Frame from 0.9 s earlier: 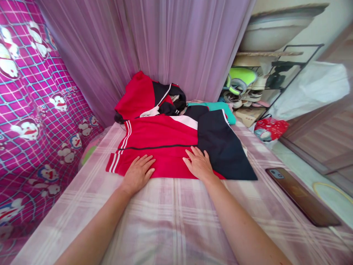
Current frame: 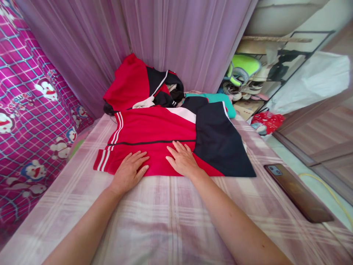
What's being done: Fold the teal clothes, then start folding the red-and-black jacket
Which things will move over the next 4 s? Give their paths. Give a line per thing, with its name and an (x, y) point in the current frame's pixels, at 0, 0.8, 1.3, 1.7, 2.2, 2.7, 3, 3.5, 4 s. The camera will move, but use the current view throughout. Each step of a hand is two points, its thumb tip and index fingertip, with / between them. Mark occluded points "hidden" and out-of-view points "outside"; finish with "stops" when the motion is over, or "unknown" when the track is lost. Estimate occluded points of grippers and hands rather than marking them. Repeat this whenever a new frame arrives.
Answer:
left hand: (148, 165)/(149, 158) (163, 158)/(161, 148) (162, 158)/(162, 149) (163, 158)/(161, 149) (159, 156)/(155, 146) (146, 151)/(141, 144) stops
right hand: (166, 156)/(166, 146) (191, 143)/(191, 135) (200, 140)/(198, 135) (199, 140)/(200, 133) (194, 142)/(193, 136) (191, 142)/(189, 137) (194, 140)/(192, 137) (187, 116)/(189, 109) (180, 118)/(180, 108)

